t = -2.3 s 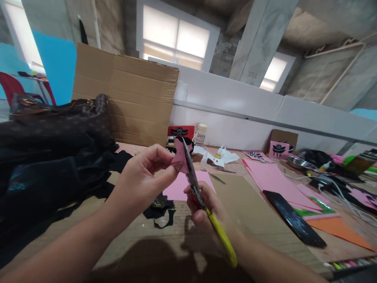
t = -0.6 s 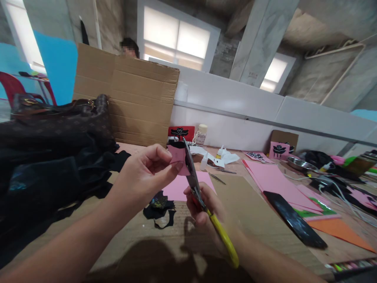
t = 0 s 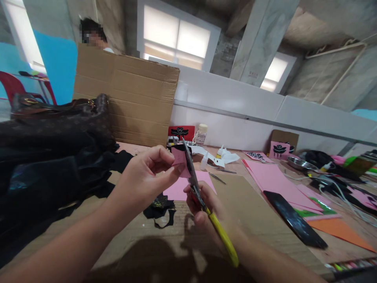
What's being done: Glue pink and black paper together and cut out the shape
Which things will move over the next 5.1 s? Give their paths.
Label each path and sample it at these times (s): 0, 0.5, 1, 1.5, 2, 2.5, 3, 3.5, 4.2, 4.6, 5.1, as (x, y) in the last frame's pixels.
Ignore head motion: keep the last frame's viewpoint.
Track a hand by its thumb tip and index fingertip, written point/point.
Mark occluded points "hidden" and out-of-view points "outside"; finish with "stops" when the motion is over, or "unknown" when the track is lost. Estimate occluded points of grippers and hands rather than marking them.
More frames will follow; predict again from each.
small pink and black paper piece: (180, 158) (180, 158) (179, 156) (179, 159) (179, 158) (178, 158) (178, 160) (180, 161) (180, 162) (182, 168) (184, 171)
left hand: (184, 167)/(173, 170) (186, 166)/(174, 169) (183, 166)/(176, 171) (186, 169)/(174, 170) (187, 167)/(178, 173) (188, 162)/(185, 164) (186, 164)/(185, 163) (187, 164)/(185, 166) (187, 165)/(184, 166) (185, 161)/(177, 164) (187, 165)/(178, 170)

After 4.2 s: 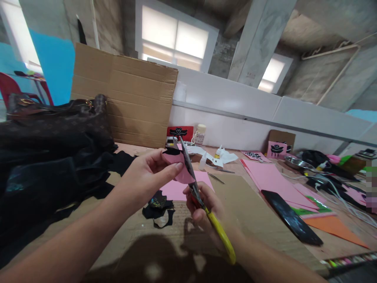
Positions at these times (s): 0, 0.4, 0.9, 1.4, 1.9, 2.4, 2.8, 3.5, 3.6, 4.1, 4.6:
small pink and black paper piece: (178, 162) (181, 168) (182, 171) (183, 171) (184, 172) (185, 175) (185, 177) (187, 179) (187, 179) (190, 178) (191, 179)
left hand: (185, 165)/(183, 166) (184, 161)/(176, 164) (185, 165)/(177, 170) (186, 163)/(176, 169) (185, 163)/(177, 170) (184, 164)/(174, 170) (186, 165)/(174, 171) (186, 166)/(175, 172) (187, 166)/(174, 173) (187, 168)/(175, 175) (188, 169)/(178, 173)

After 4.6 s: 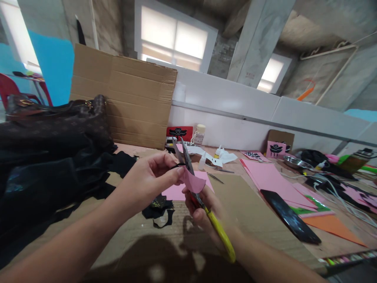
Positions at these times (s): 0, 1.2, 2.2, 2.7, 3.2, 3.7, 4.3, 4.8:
large scissors with yellow and red handles: (199, 197) (198, 195) (213, 180) (204, 188) (196, 195) stops
small pink and black paper piece: (190, 178) (193, 177) (186, 191) (179, 165) stops
left hand: (187, 168)/(177, 173) (188, 169)/(177, 175) (196, 189)/(196, 183) (187, 165)/(183, 166) (184, 164)/(175, 168) stops
right hand: (193, 213)/(182, 194) (193, 214)/(184, 196) (191, 192)/(197, 179) (194, 197)/(190, 182) (188, 211)/(184, 196) stops

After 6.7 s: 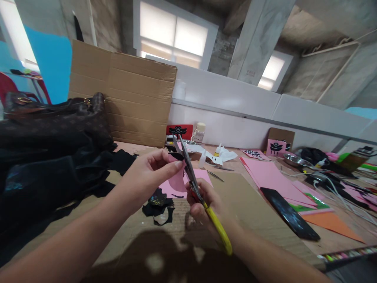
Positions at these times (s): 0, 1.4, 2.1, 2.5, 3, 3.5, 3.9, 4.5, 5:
large scissors with yellow and red handles: (197, 191) (201, 187) (217, 173) (228, 171) (227, 172) (202, 186) (196, 194) stops
small pink and black paper piece: (177, 171) (176, 167) (191, 183) (193, 182) (189, 175) (172, 150) (173, 152) (175, 155) (174, 155)
left hand: (186, 162)/(176, 171) (186, 159)/(181, 165) (194, 180)/(193, 181) (196, 178)/(194, 172) (195, 179)/(194, 177) (175, 150)/(170, 153) (177, 156)/(168, 158) (180, 158)/(171, 161) (180, 158)/(172, 162)
right hand: (188, 206)/(185, 191) (194, 200)/(187, 187) (196, 183)/(201, 172) (202, 183)/(207, 171) (201, 183)/(207, 172) (192, 197)/(188, 184) (186, 213)/(181, 194) stops

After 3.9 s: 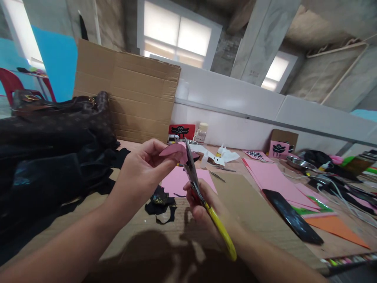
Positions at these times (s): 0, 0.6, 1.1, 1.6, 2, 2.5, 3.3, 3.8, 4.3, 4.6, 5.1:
small pink and black paper piece: (178, 151) (180, 155) (179, 154) (179, 154) (179, 153) (178, 152) (175, 156) (174, 160) stops
left hand: (182, 155)/(173, 157) (185, 157)/(176, 161) (185, 158)/(177, 161) (185, 157)/(178, 161) (184, 156)/(179, 160) (183, 156)/(175, 161) (186, 159)/(182, 153) (189, 162)/(179, 165) (189, 161)/(178, 166) (188, 161)/(179, 166) (190, 161)/(183, 164)
right hand: (190, 212)/(185, 193) (192, 213)/(187, 196) (192, 212)/(186, 195) (193, 210)/(187, 196) (192, 208)/(187, 196) (192, 209)/(187, 196) (194, 206)/(189, 192) stops

